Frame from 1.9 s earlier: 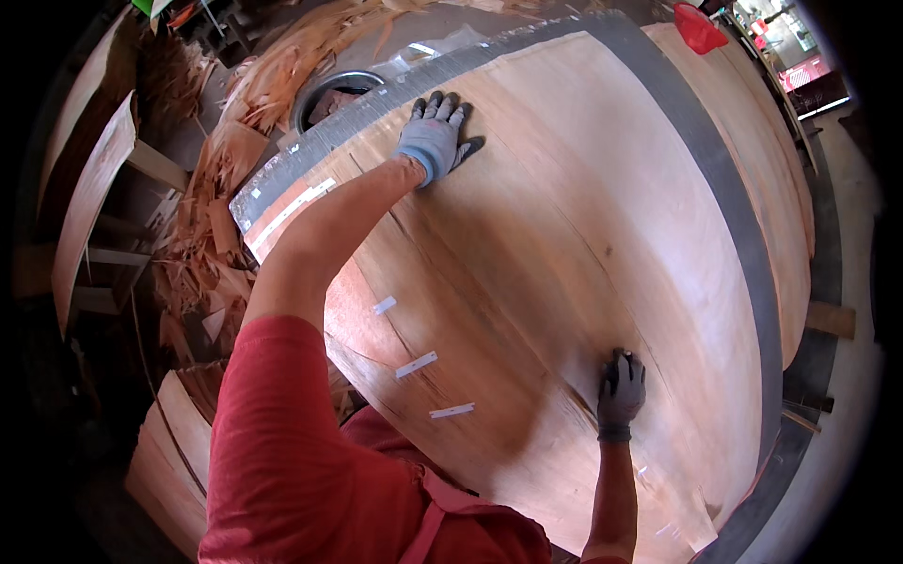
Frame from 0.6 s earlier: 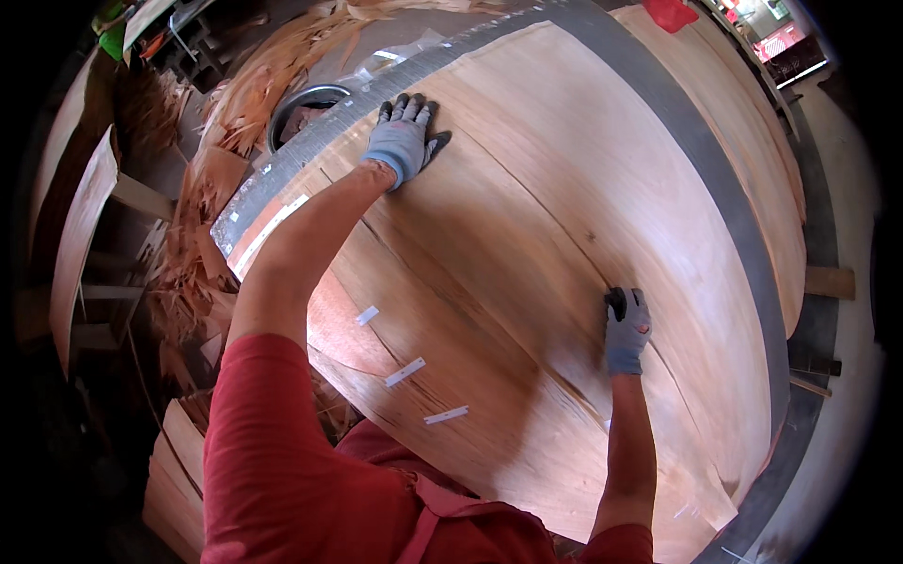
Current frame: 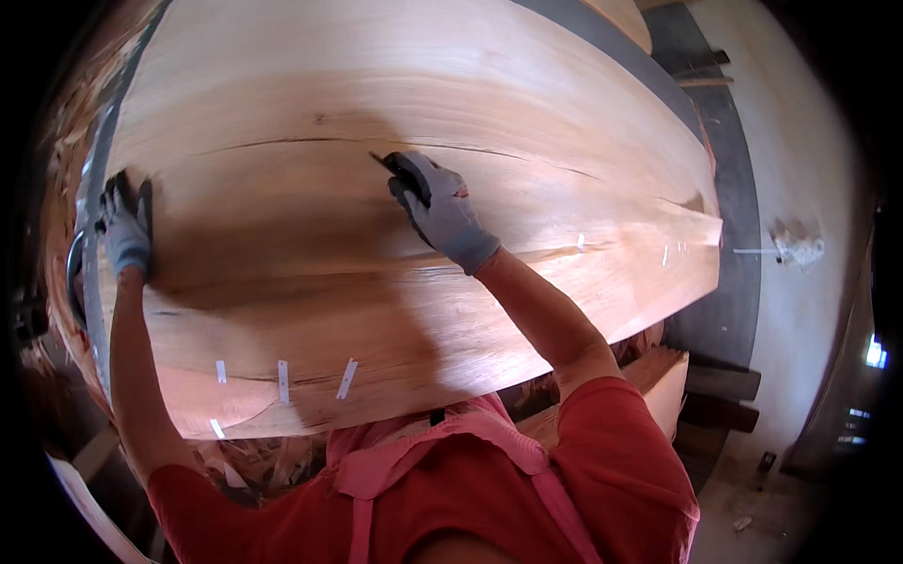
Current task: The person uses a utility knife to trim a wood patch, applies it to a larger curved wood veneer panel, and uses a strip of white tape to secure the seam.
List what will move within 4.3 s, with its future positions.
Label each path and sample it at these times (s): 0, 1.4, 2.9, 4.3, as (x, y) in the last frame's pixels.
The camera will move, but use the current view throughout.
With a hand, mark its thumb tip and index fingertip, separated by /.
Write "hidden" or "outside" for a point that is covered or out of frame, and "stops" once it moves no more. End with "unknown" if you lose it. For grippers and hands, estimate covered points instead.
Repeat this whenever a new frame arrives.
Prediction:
black utility knife: (397, 171) (565, 174) (504, 261) (144, 150)
left hand: (155, 185)/(130, 165) (147, 184)/(124, 166) (143, 180)/(124, 160) (169, 171)/(130, 174)
right hand: (413, 187)/(414, 163) (565, 177)/(566, 165) (506, 251)/(501, 228) (157, 143)/(143, 141)

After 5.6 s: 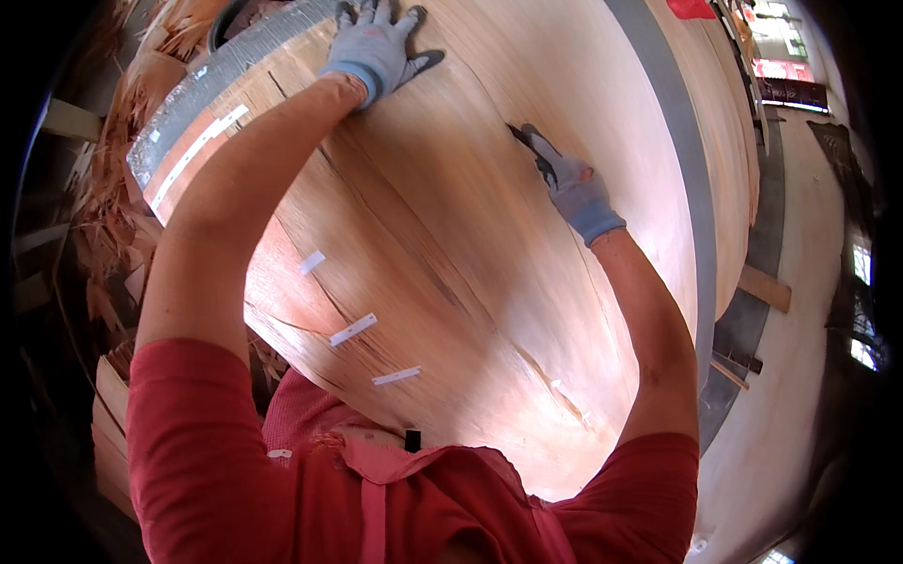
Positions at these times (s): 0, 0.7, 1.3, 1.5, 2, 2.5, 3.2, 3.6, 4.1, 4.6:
black utility knife: (535, 152) (585, 259) (607, 323) (624, 351) (581, 291) (557, 213) stops
left hand: (432, 47)/(416, 7) (436, 52)/(412, 7) (420, 46)/outside (398, 42)/outside unknown
right hand: (550, 171)/(531, 138) (592, 267)/(580, 236) (607, 331)/(599, 308) (619, 355)/(617, 332) (572, 297)/(577, 281) (548, 241)/(549, 226) (429, 27)/(433, 15) (483, 31)/(482, 15) (482, 53)/(482, 31) (472, 51)/(475, 30)

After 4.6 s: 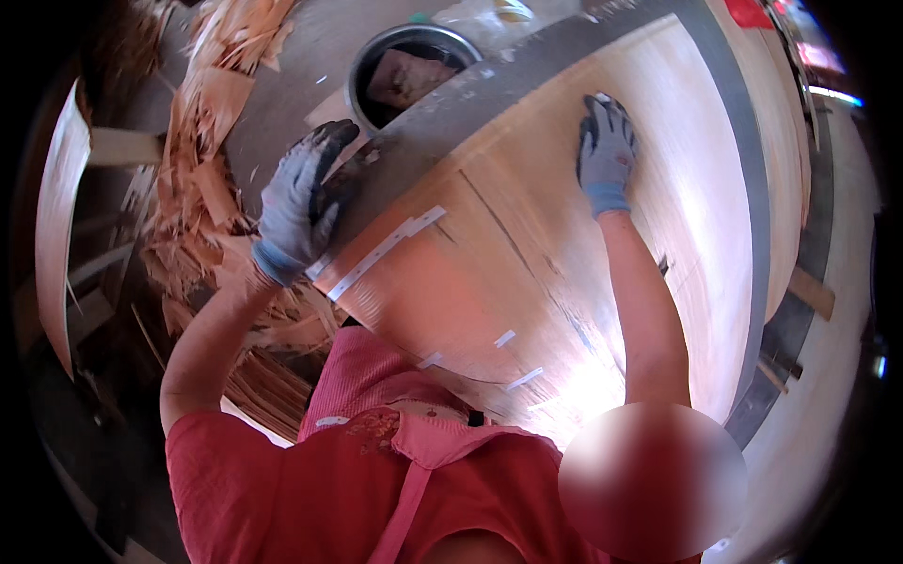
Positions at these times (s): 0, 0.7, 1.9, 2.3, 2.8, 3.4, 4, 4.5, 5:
left hand: (337, 179)/(341, 126) (386, 181)/(389, 126) (223, 150)/(232, 129) (398, 14)/(413, 4) (478, 13)/(481, 9) (458, 46)/(454, 45) outside/(420, 13) (527, 16)/(521, 35) (445, 22)/(450, 42)

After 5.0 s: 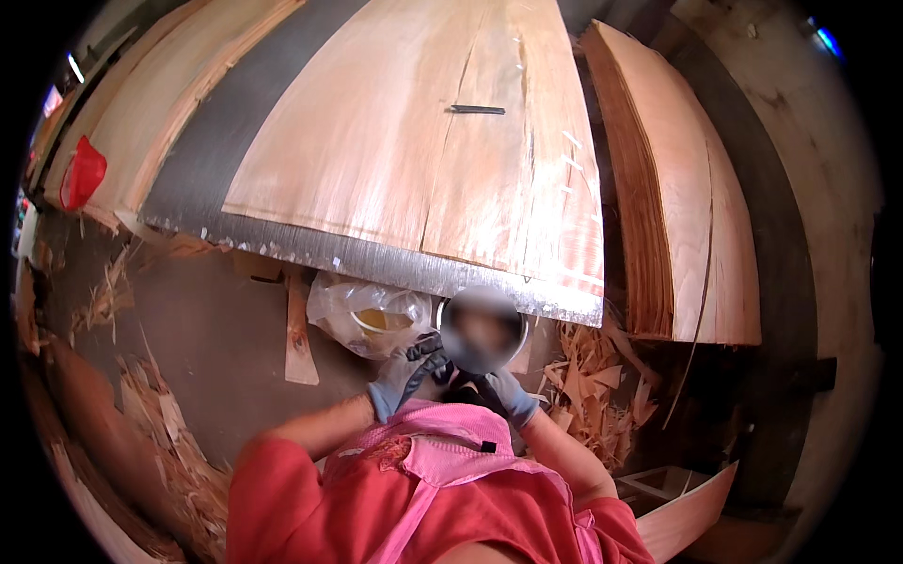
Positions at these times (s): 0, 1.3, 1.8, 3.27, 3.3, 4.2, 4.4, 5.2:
long white tape strip: hidden (487, 350) (484, 336) hidden hidden (405, 301) (366, 309) (351, 313)
short white tape piece: hidden hidden hidden hidden hidden hidden (476, 245) (447, 235)
left hand: (437, 360)/(448, 345) (473, 340)/(480, 332) (463, 328)/(457, 336) (384, 324)/(388, 329) (393, 320)/(397, 325) (413, 286)/(416, 289) (403, 258)/(403, 264) (360, 233)/(364, 238)
right hand: (453, 382)/(449, 361) (503, 354)/(499, 357) (467, 371)/(490, 336) (407, 351)/(412, 314) (406, 346)/(410, 315) (437, 270)/(431, 267) (485, 233)/(481, 229) (433, 270)/(424, 245)

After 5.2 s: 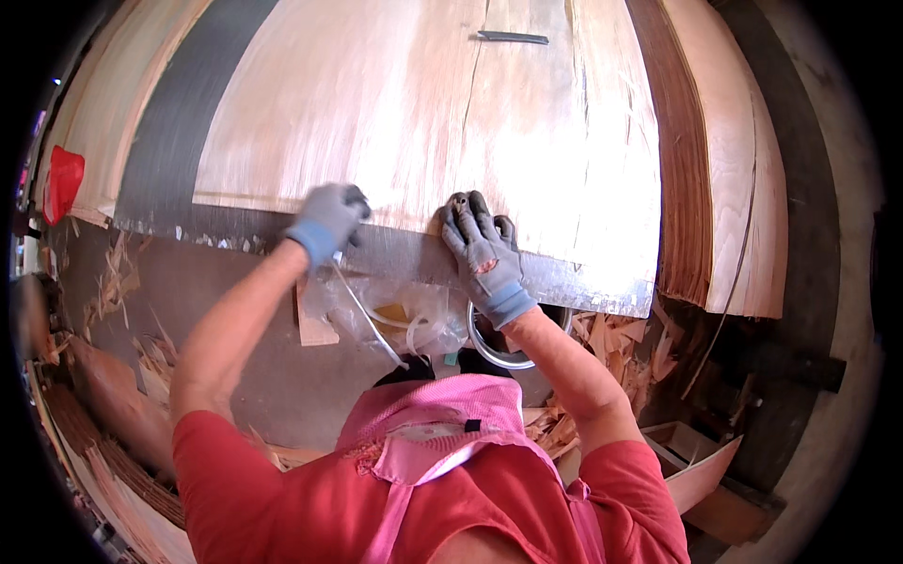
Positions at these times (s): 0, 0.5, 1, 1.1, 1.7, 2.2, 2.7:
long white tape strip: (361, 310) (424, 207) (399, 206) (394, 190) (197, 332) (426, 386) (580, 392)
short white tape piece: (478, 213) (454, 204) stops
short white tape piece: hidden hidden (451, 97) (454, 96) (475, 89) stops
left hand: (363, 208)/(369, 212) (463, 103)/(461, 114) (440, 102)/(436, 113) (405, 73)/(407, 82) (106, 287)/(105, 257) (422, 392)/(423, 401) (580, 396)/(574, 403)
right hand: (459, 247)/(446, 216) (485, 203)/(492, 151) (478, 120)/(461, 98) (484, 121)/(468, 101) (491, 200)/(485, 167) (515, 403)/(511, 382) (609, 415)/(610, 401)

